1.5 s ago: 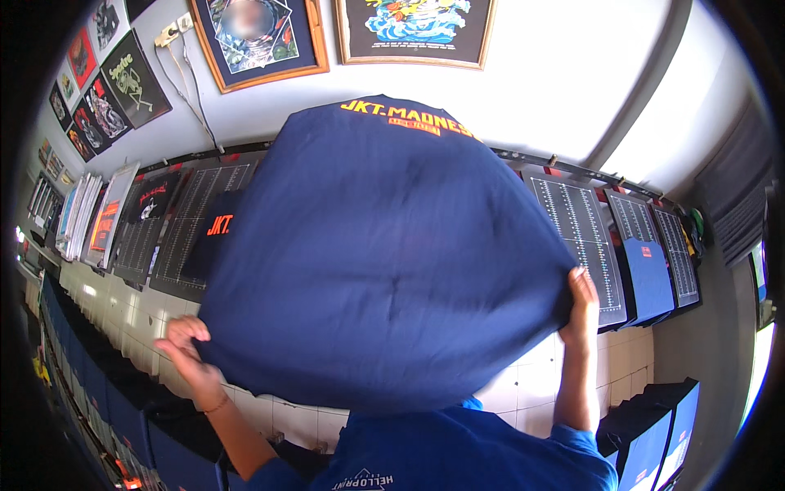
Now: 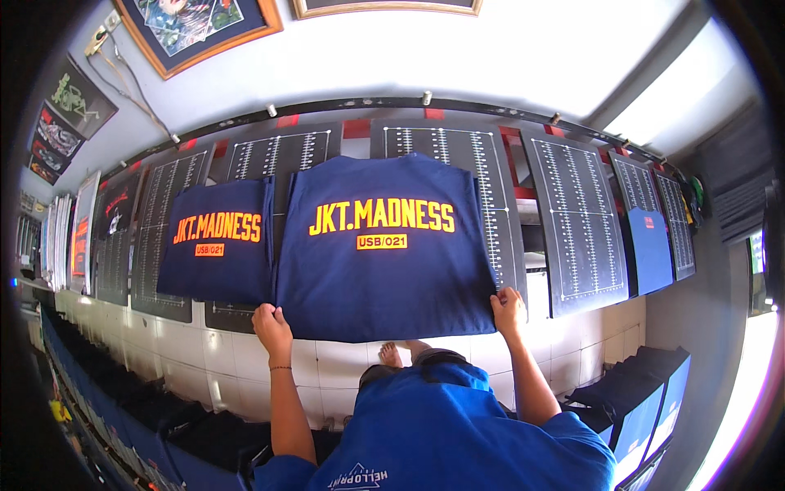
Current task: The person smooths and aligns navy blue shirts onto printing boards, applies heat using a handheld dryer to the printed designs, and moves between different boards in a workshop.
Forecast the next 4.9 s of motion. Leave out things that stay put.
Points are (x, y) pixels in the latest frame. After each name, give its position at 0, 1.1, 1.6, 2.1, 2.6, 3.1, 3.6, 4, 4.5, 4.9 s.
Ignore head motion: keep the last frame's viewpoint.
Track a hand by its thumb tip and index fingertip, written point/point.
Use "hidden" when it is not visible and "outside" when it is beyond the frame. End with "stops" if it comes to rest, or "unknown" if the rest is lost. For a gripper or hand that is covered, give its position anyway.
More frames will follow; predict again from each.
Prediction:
navy printed shirt: (386, 252) (388, 256) (451, 318) (545, 268) (589, 219) (533, 255) (535, 240) stops
navy printed shirt: (649, 249) (649, 249) (649, 249) (649, 249) (649, 249) (649, 249) (649, 249) (648, 255) (701, 255) (701, 247)
left hand: (278, 307)/(272, 309) (281, 318)/(278, 315) (203, 359)/(188, 310) (390, 184)/(371, 146) (529, 247)/(514, 212) (429, 339)/(429, 336) (434, 336)/(430, 329) (630, 308)/(629, 301) (653, 313)/(646, 296) (675, 296)/(672, 275)
right hand: (496, 297)/(504, 295) (489, 317)/(489, 312) (640, 367)/(646, 325) (701, 246)/(693, 239) (700, 257)/(690, 249) (607, 315)/(598, 312) (606, 311)/(603, 311) (598, 301)/(612, 301) (692, 279)/(685, 279) (720, 232)/(717, 228)

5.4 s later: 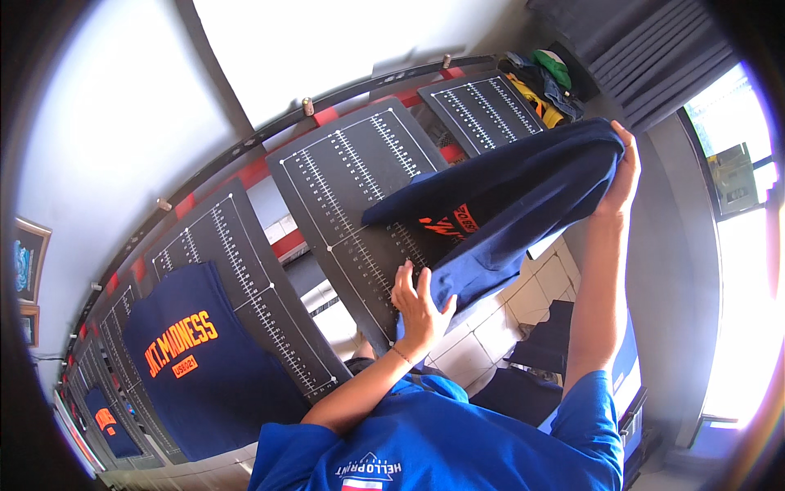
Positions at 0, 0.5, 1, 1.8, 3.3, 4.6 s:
navy printed shirt: (503, 209) (581, 231) outside outside (186, 420) (187, 390)
left hand: (451, 296)/(430, 271) (436, 325)/(454, 322) (359, 468)/(366, 391) unknown
right hand: (617, 129)/(603, 123) (736, 235)/(731, 213) (681, 303)/(677, 282) (145, 395)/(148, 358) (343, 394)/(356, 381) (302, 361)/(311, 348)

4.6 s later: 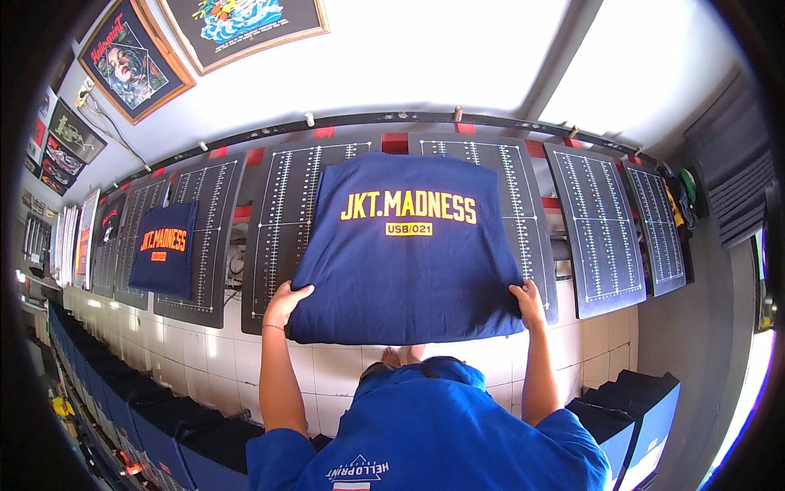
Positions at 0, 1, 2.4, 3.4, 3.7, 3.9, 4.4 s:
navy printed shirt: (407, 252) (386, 186) (398, 258) (415, 239) stops
left hand: (308, 287)/(303, 286) (177, 170)/(189, 158) (323, 217)/(314, 207) (301, 235)/(284, 220) (267, 301)/(250, 296) (380, 248)/(370, 237) (625, 365)/(623, 365)
right hand: (513, 287)/(519, 283) (618, 161)/(603, 161) (469, 213)/(477, 194) (484, 209)/(498, 189) (559, 320)/(580, 316) (580, 351)/(585, 359) (631, 410)/(623, 410)

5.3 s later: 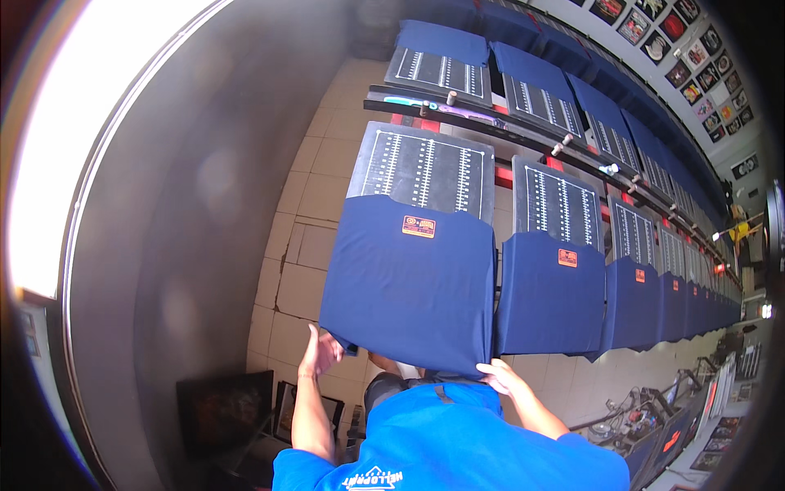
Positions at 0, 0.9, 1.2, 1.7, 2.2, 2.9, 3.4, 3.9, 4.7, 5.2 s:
navy printed shirt: (411, 285) (403, 261) (404, 171) (458, 135) (468, 203) (486, 276) (481, 263) (491, 266) (613, 334) (668, 450)
left hand: (310, 324)/(343, 331) (237, 283)/(257, 271) (224, 157)/(251, 140) (504, 183)/(509, 128) (315, 77)/(317, 52) (330, 363)/(341, 349) (386, 280)/(372, 276) (385, 297)/(386, 296) (534, 115)/(537, 114) (732, 312)/(730, 310)
right hand: (476, 367)/(471, 360) (497, 223)/(475, 210) (557, 106)/(544, 102) (536, 137)/(513, 138) (667, 135)/(656, 133) (570, 347)/(568, 337) (544, 309)/(549, 313) (555, 315)/(556, 317) (630, 421)/(633, 399) outside

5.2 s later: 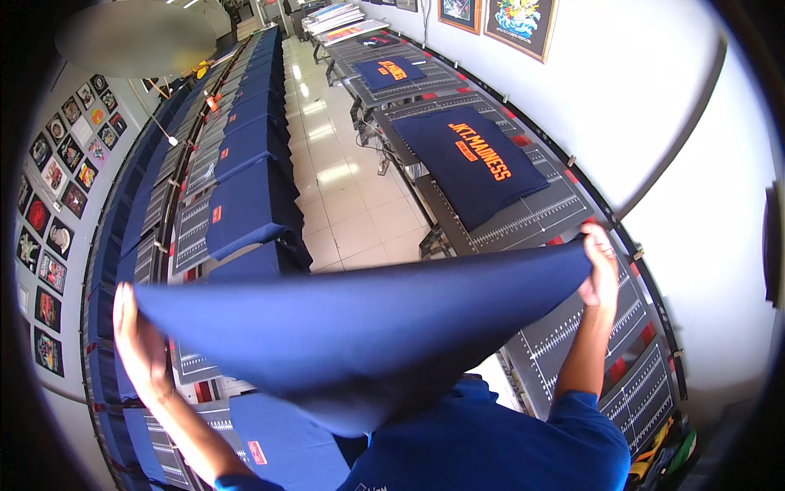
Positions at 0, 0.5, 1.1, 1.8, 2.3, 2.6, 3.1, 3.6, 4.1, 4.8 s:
navy printed shirt: (362, 331) (436, 111) (462, 103) (453, 127) (452, 137) (454, 133) (492, 84) (446, 134) (442, 140) (454, 148)
left hand: (124, 294)/(128, 282) (293, 60)/(296, 55) (430, 29)/(430, 30) (399, 111)/(401, 110) (392, 126)/(391, 125) (397, 118)/(396, 120) (440, 47)/(439, 47) (390, 117)/(392, 114) (380, 128)/(380, 126) (284, 337)/(284, 337)
right hand: (589, 238)/(584, 227) (619, 190)/(625, 176) (588, 132)/(592, 137) (475, 228)/(489, 233) (480, 234)/(478, 240) (488, 232)/(486, 237) (573, 159)/(573, 162) (475, 239)/(481, 245) (491, 240)/(501, 239) (365, 217)/(364, 214)

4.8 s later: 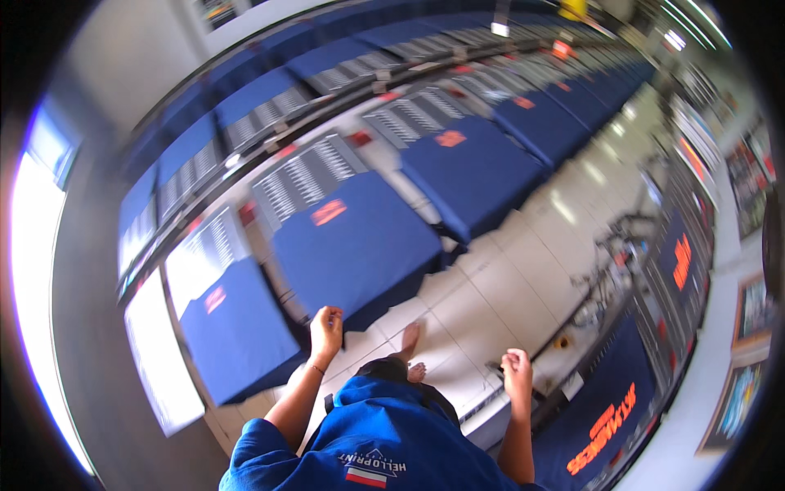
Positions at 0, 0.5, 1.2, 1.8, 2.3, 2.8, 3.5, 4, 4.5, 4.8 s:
navy printed shirt: (239, 334) (245, 335) (208, 340) (141, 364) (155, 321) (155, 342) (202, 352) (212, 358) (204, 343) (204, 344)
left hand: (337, 314)/(338, 313) (226, 405)/(240, 403) (239, 359)/(262, 356) (99, 386)/(101, 370) (78, 314)/(79, 308) (112, 394)/(114, 384) (175, 430)/(178, 426) (204, 445)/(200, 449) (176, 389)/(173, 391) (164, 393)/(160, 394)
right hand: (505, 358)/(510, 352) (274, 417)/(279, 409) (174, 335)/(166, 312) (184, 271)/(194, 252) (157, 239)/(163, 237) (185, 313)/(192, 299) (256, 353)/(257, 353) (272, 364)/(277, 361) (205, 272)/(206, 262) (208, 249)/(208, 243)

